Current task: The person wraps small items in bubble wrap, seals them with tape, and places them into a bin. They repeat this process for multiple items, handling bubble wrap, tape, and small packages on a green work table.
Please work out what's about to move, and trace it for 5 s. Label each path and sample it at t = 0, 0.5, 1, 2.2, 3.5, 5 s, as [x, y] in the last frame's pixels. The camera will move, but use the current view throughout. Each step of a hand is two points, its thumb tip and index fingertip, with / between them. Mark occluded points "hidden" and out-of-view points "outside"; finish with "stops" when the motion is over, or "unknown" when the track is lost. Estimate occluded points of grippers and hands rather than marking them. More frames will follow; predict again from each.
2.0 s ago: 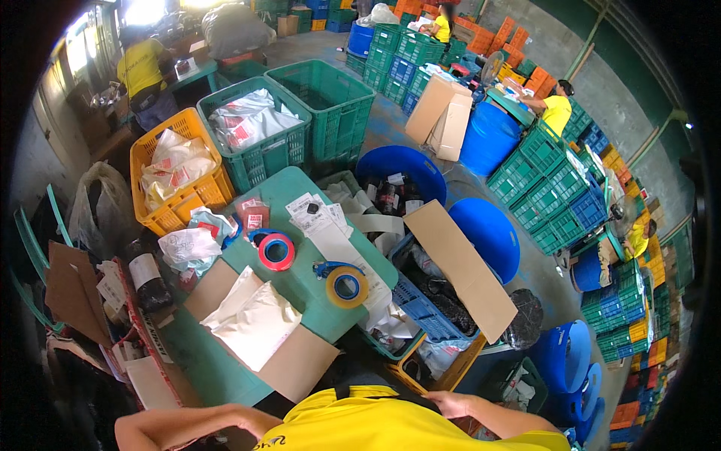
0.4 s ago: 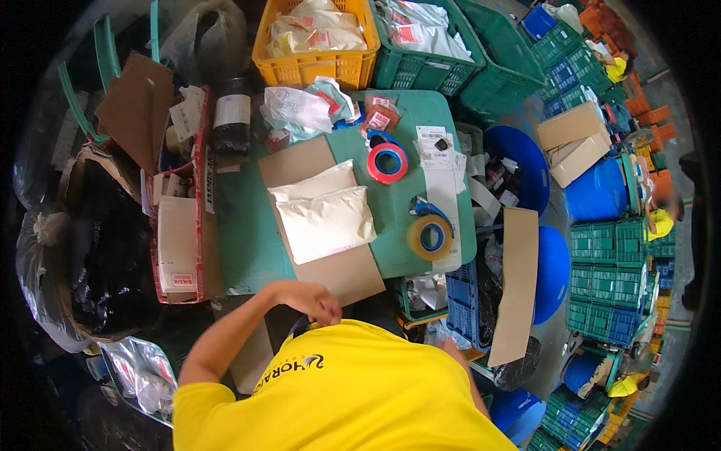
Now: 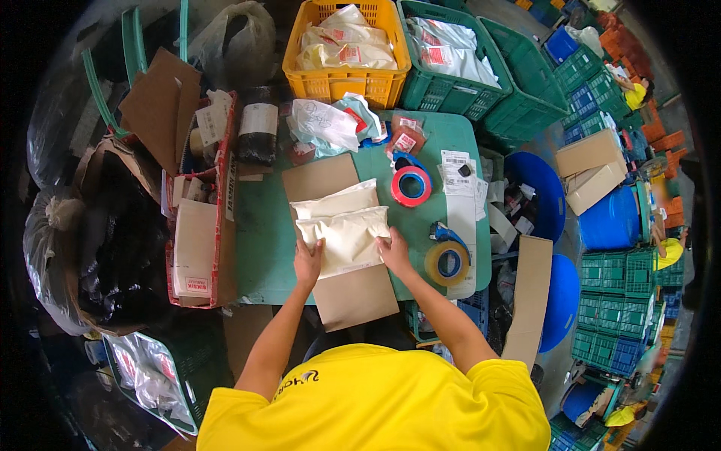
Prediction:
white pouch: [346, 240] [332, 249] [350, 257] [290, 228] hidden hidden
white pouch: [338, 201] [345, 212] [361, 216] hidden hidden hidden
brown cardboard sheet: [350, 285] [350, 285] [328, 202] [350, 232] [344, 243] [355, 227]
clear tape roll with blue dispenser: [447, 262] [447, 262] [447, 262] [447, 262] [447, 262] [395, 295]
left hand: [322, 241]/[304, 240] [292, 240]/[287, 243] [360, 250]/[356, 214] [350, 268]/[331, 216] [348, 270]/[339, 240] [339, 244]/[327, 221]
right hand: [376, 236]/[386, 233] [369, 243]/[373, 244] [359, 322]/[356, 302] [331, 205]/[323, 187] [367, 252]/[352, 240] [368, 271]/[379, 263]

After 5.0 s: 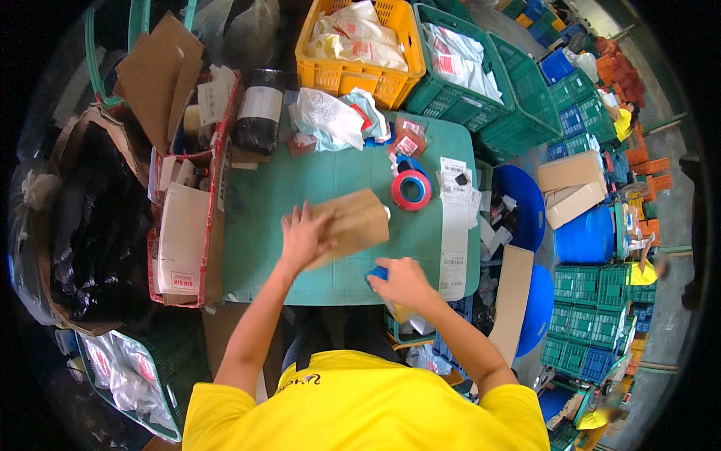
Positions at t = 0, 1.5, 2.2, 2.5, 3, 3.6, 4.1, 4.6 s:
brown cardboard sheet: [347, 227] [358, 216] [358, 216] [358, 216] [358, 216] [358, 216] [373, 241] [466, 314]
clear tape roll with blue dispenser: [394, 298] [434, 255] stops
black bubble wrap sheet: hidden hidden [288, 76] [454, 96] [348, 279] [301, 208] [305, 221] [310, 235]
black bubble wrap sheet: hidden [60, 230] [63, 153] [46, 166] [91, 196] stops
left hand: [336, 244]/[325, 219] [48, 210]/[42, 204] [53, 184]/[49, 170] [85, 170]/[66, 167] [315, 301]/[282, 240] [251, 155]/[260, 114] [303, 210]/[298, 199] [339, 270]/[338, 242]
right hand: [370, 273]/[379, 265] [352, 176]/[356, 157] [436, 34]/[433, 3] [558, 130]/[561, 117] [354, 295]/[324, 253] [358, 159]/[353, 150] [365, 223]/[364, 231] [475, 308]/[476, 303]

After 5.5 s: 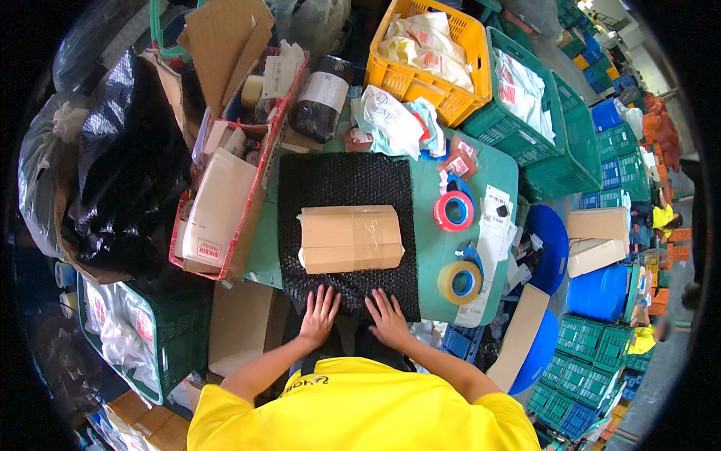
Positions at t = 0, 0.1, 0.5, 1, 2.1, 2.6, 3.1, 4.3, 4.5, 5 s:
brown cardboard sheet: [350, 239] [350, 239] [345, 257] hidden hidden hidden hidden hidden hidden hidden
red tape roll with blue dispenser: [454, 210] [454, 210] [454, 210] [454, 210] [450, 206] [369, 290] [361, 259] [438, 196] stops
black bubble wrap sheet: [347, 192] [348, 192] [348, 238] [354, 241] [361, 279] [347, 280] [340, 212] [380, 290] [390, 240] [392, 258]
left hand: [333, 315]/[337, 289] [325, 309]/[336, 288] [316, 279]/[313, 265] [348, 274]/[348, 232] [332, 310]/[339, 273] [360, 316]/[357, 286] [320, 236]/[307, 191] [343, 291]/[339, 274] [364, 300]/[344, 244] [369, 268]/[385, 248]
right hand: [373, 321]/[369, 297] [375, 317]/[370, 295] [380, 274]/[384, 272] [350, 215]/[348, 209] [456, 196]/[462, 188] [360, 275]/[373, 261] [349, 266]/[361, 241] [406, 297]/[395, 291] [409, 259]/[408, 247] [389, 282]/[391, 241]

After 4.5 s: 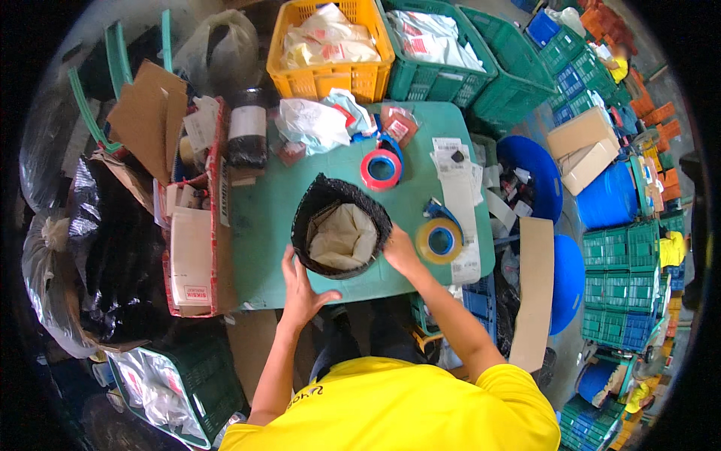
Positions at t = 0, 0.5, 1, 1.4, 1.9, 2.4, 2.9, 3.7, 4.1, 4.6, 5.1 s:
clear tape roll with blue dispenser: [439, 239] [439, 239] [439, 239] [446, 235] [326, 213] [384, 295] [417, 196] [421, 298] [421, 239] [340, 189] [390, 301]
black bubble wrap sheet: [340, 228] [340, 242] [343, 241] [363, 259] [367, 267] [358, 247] [344, 243] [347, 236] [360, 254] [354, 261] [334, 249]
left hand: [341, 292]/[304, 248] [332, 261]/[337, 237] [347, 236]/[340, 210] [361, 249]/[350, 227] [367, 263]/[315, 232] [349, 242]/[337, 218] [322, 212]/[306, 185] [312, 236]/[299, 215] [334, 234]/[314, 234] [325, 233]/[277, 218] [313, 226]/[291, 212]
right hand: [371, 238]/[371, 228] [355, 266]/[338, 228] [376, 225]/[377, 207] [449, 227]/[462, 213] [290, 190]/[315, 184] [381, 311]/[393, 294] [396, 183]/[407, 170] [409, 303]/[414, 277] [391, 225]/[404, 217] [295, 204]/[321, 195] [390, 303]/[393, 288]

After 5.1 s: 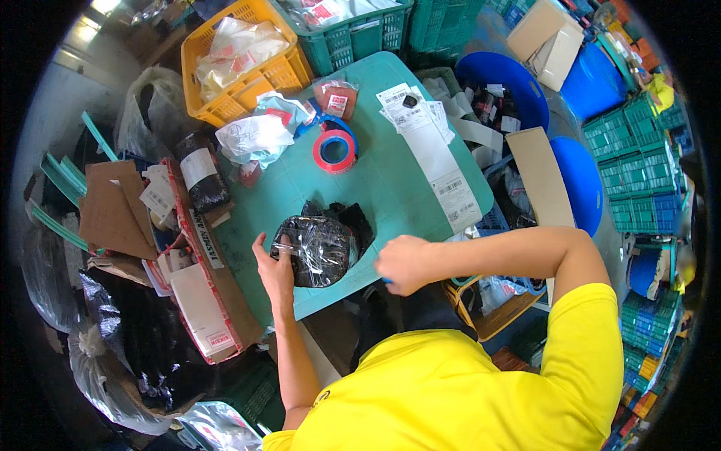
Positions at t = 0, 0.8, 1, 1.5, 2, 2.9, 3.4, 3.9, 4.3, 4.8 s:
clear tape roll with blue dispenser: [388, 281] [388, 225] [388, 225] [388, 225] [388, 225] [422, 194] [361, 164] [260, 247] [385, 280] [425, 199]
black bubble wrap sheet: [319, 249] [342, 293] [334, 266] [322, 231] [315, 235] [331, 234] [345, 240] [352, 244] [332, 246] [330, 256]
left hand: [287, 238]/[264, 232] [318, 299]/[299, 278] [312, 309]/[274, 276] [235, 271]/[233, 220] [331, 279]/[307, 246] [315, 250]/[291, 241] [334, 253]/[282, 255] [330, 256]/[268, 271] [313, 258]/[289, 250] [320, 250]/[294, 221]
right hand: [391, 281]/[390, 264] [348, 290]/[353, 263] [340, 301]/[347, 240] [353, 288]/[356, 257] [350, 257]/[315, 240] [414, 191]/[401, 173] [329, 173]/[331, 159] [230, 267]/[248, 253] [371, 298]/[389, 275] [389, 199]/[395, 177]

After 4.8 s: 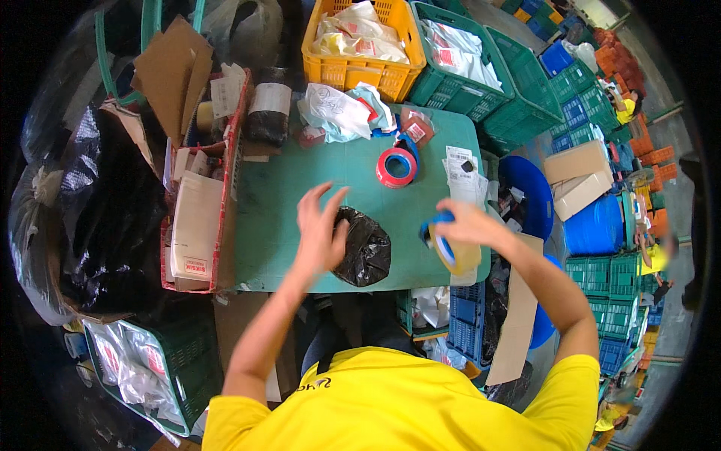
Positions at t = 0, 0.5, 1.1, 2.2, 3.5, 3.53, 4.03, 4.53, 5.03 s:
clear tape roll with blue dispenser: [453, 244] [316, 185] [394, 297] [334, 203] [354, 257] [361, 264] [416, 225] stops
black bubble wrap sheet: [360, 247] [361, 243] [353, 246] [387, 253] [321, 197] [324, 196] [308, 198] [326, 243] [319, 245]
left hand: [365, 236]/[360, 199] [356, 263]/[344, 245] [350, 268]/[338, 240] [352, 246]/[320, 233] [288, 153]/[286, 163] [297, 153]/[289, 156] [313, 199]/[292, 188] [312, 274]/[312, 222] [447, 218]/[458, 193]
right hand: [434, 227]/[441, 215] [279, 177]/[294, 175] [390, 320]/[392, 287] [290, 196]/[314, 195] [356, 275]/[362, 256] [358, 277]/[365, 260] [433, 234]/[437, 226] [447, 253]/[469, 233] [448, 254]/[472, 233]

